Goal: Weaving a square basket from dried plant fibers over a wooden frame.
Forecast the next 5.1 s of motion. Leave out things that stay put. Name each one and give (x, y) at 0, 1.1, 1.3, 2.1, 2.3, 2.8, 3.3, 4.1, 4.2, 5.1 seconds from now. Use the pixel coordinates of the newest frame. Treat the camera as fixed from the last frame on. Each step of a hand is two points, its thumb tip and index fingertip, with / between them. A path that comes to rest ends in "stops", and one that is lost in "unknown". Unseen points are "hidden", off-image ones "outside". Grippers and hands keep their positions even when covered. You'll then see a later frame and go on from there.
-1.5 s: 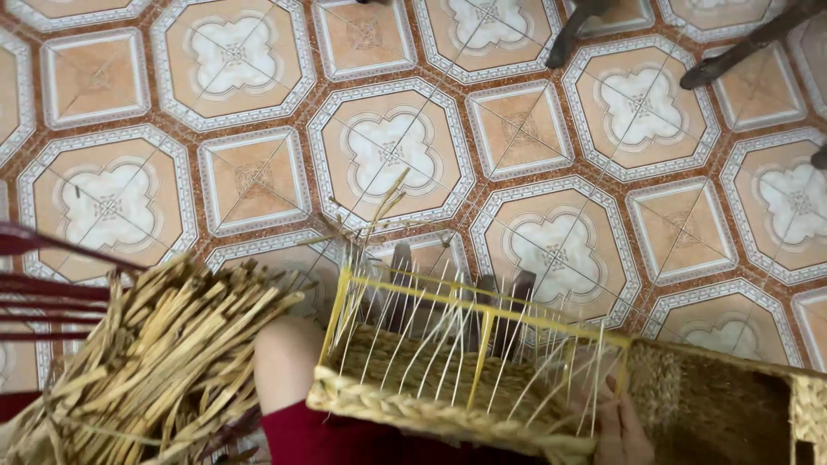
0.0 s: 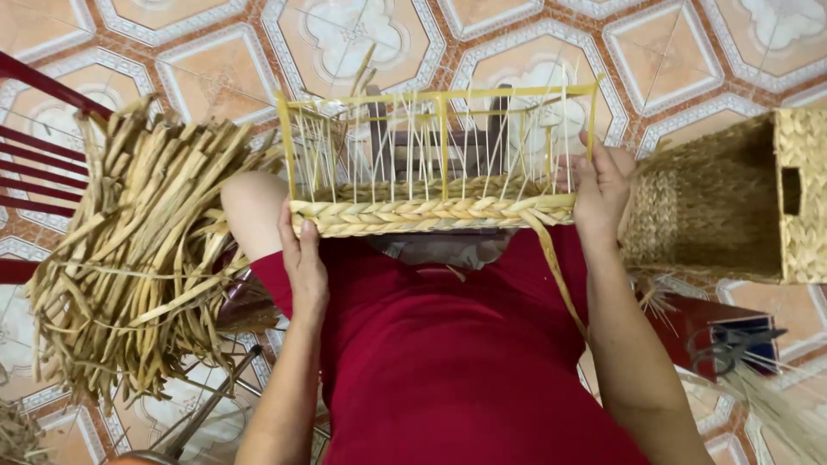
half-woven basket on yellow frame: (437, 165) (445, 138) (444, 136) (444, 140) (445, 141) (451, 132) (448, 145) (444, 140) (442, 140) (451, 137)
dried fiber weaving strand: (556, 274) (734, 249) (741, 145) (742, 172) (753, 213) (661, 178) (745, 230) (619, 173) (610, 176) (620, 158)
left hand: (307, 222)/(292, 199) (558, 189)/(559, 182) (558, 176)/(544, 175) (552, 183)/(549, 188) (567, 183)/(572, 178) (546, 171)/(558, 145) (574, 179)/(559, 179) (574, 178)/(573, 181) (586, 180)/(584, 179) (603, 187)/(587, 184)
right hand: (583, 161)/(585, 134) (564, 198)/(562, 189) (580, 172)/(583, 162) (592, 184)/(597, 168) (610, 191)/(617, 184) (601, 219)/(608, 204) (598, 188)/(597, 174) (613, 182)/(614, 164) (614, 188)/(615, 182) (616, 155)/(620, 147)

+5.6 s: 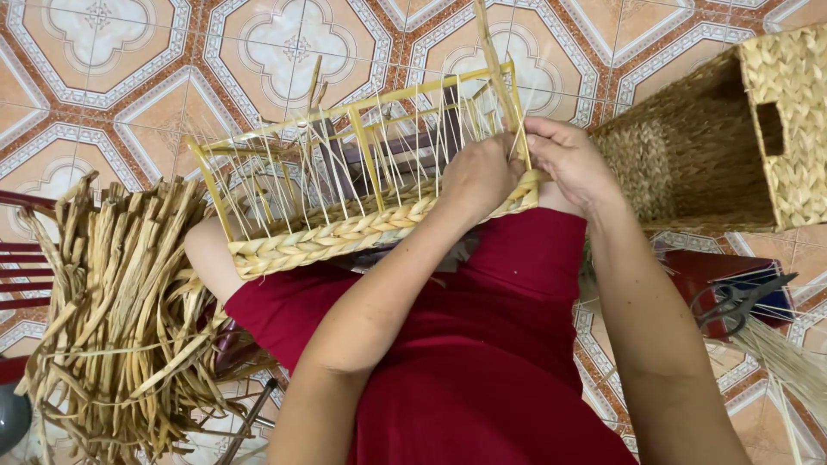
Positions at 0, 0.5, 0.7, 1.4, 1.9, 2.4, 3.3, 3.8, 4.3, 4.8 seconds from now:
half-woven basket on yellow frame: (370, 178) (366, 169) (368, 180) (367, 157) (366, 152) (368, 152) (364, 149) (370, 145) (370, 144) (366, 139)
black scissors: (739, 302) (739, 302) (739, 302) (739, 302) (739, 302) (739, 302) (768, 301) (760, 307) outside (606, 221)
dried fiber weaving strand: (496, 71) (504, 78) (496, 77) (574, 125) stops
left hand: (520, 161)/(512, 146) (475, 158)/(482, 145) (500, 224)/(504, 217) (521, 203)/(518, 202) (512, 200)/(515, 199) (511, 198)/(517, 198) (507, 200)/(512, 195) stops
right hand: (527, 141)/(511, 126) (558, 153)/(558, 143) (545, 149)/(531, 144) (678, 249)/(670, 242) (619, 317)/(635, 306) (661, 291)/(658, 289) (709, 306)/(736, 314) (746, 313)/(748, 315) (784, 351)/(793, 297) (592, 228)/(596, 202)

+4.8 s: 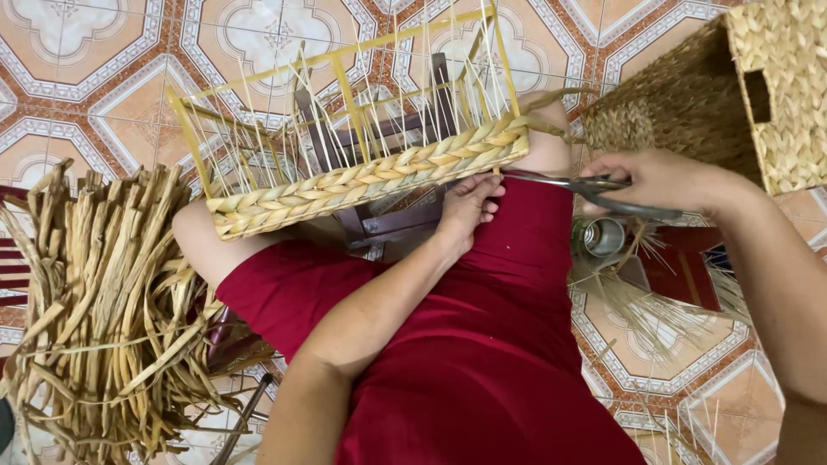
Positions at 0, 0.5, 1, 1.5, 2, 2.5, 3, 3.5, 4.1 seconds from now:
half-woven basket on yellow frame: (354, 127) (356, 128) (354, 136) (354, 136) (354, 136) (360, 146) (359, 147) (349, 154) (363, 117)
black scissors: (592, 190) (574, 166) (601, 209) outside outside (787, 130) stops
finished woven basket: (717, 103) (717, 103) (717, 103) (717, 103) (717, 103) (726, 129) (725, 113) stops
dried fiber weaving strand: (553, 97) (553, 97) (553, 97) (553, 97) (553, 97) (553, 97) (574, 123) (549, 137) (603, 80)
left hand: (496, 179)/(500, 179) (497, 180)/(503, 181) (487, 210)/(490, 211) (463, 260)/(457, 230) (471, 252)/(475, 230) (504, 180)/(518, 163) (515, 143)/(524, 126) (525, 136)/(521, 129) (524, 76)/(522, 53)
right hand: (581, 209)/(585, 185) (563, 181)/(565, 168) (614, 225)/(604, 214) (807, 137)/(814, 125) (732, 131)/(760, 115) (719, 158)/(724, 153) (636, 136)/(624, 130) (548, 132)/(546, 127) (599, 150)/(597, 133)

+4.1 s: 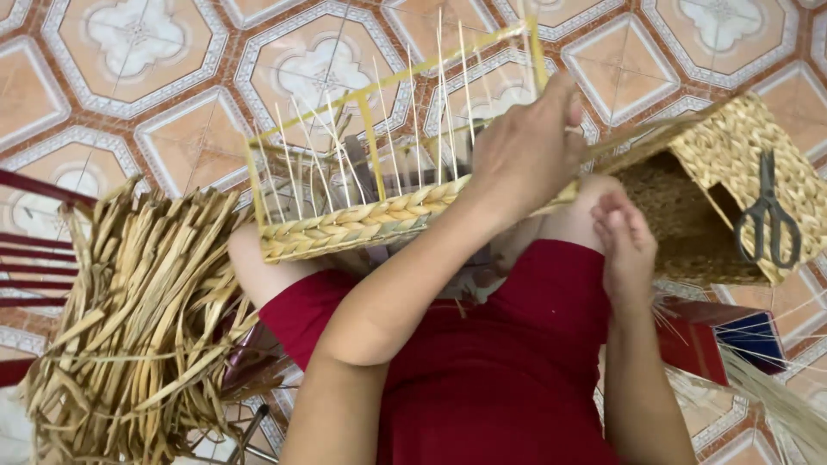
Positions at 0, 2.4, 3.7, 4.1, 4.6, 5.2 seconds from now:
half-woven basket on yellow frame: (407, 155) (504, 234) (513, 231) (514, 232) (499, 226) (477, 209)
dried fiber weaving strand: (633, 152) (562, 343) stops
right hand: (616, 209)/(613, 194) (635, 277)/(626, 246) (655, 260)/(636, 235) (652, 262)/(634, 234) (639, 260)/(620, 234) (614, 248)/(600, 221)

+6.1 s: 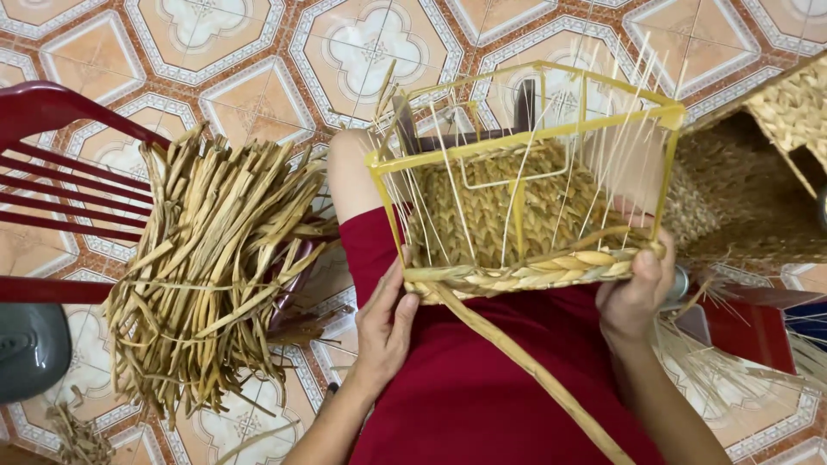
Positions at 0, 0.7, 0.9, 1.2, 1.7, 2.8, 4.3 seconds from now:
half-woven basket on yellow frame: (523, 194) (534, 189) (529, 191) (537, 195) (543, 193) (536, 193) (536, 195)
dried fiber weaving strand: (536, 372) (536, 372) (536, 372) (536, 372) (549, 375) (639, 336) (501, 272)
left hand: (413, 292)/(402, 251) (400, 282)/(388, 248) (406, 276)/(407, 247) (425, 285)/(432, 257) (421, 278)/(424, 272) (450, 287)/(450, 269) (379, 279)/(386, 256)
right hand: (645, 252)/(636, 218) (653, 253)/(681, 218) (635, 280)/(637, 264) (505, 306)/(491, 292) (457, 268)/(451, 248) (506, 323)/(491, 307) (526, 276)/(547, 267)

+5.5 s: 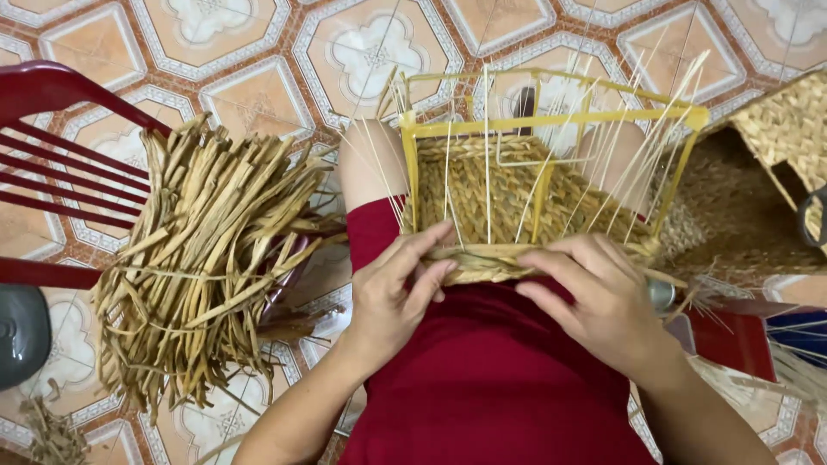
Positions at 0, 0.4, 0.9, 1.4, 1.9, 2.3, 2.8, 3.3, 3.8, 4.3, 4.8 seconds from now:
dried fiber weaving strand: (543, 256) (564, 261) (562, 219) (505, 151) (530, 267) (569, 245) (598, 233) (618, 235) (547, 260) (569, 260) (544, 267)
left hand: (449, 263)/(448, 223) (462, 244)/(456, 234) (486, 261)/(475, 251) (470, 254)/(466, 245) (483, 259)/(492, 249) (471, 268)/(467, 220) (497, 264)/(487, 254) (504, 253)/(499, 245) (497, 242)/(494, 238) (516, 243)/(512, 236) (521, 261)/(508, 252)
right hand: (524, 290)/(530, 265) (498, 312)/(504, 298) (542, 291)/(533, 281) (520, 258)/(518, 253) (545, 269)/(558, 260) (542, 314)/(549, 278) (529, 264)/(528, 239) (535, 266)/(538, 248) (571, 267)/(584, 257) (554, 310)/(562, 294) (548, 250)/(530, 239)

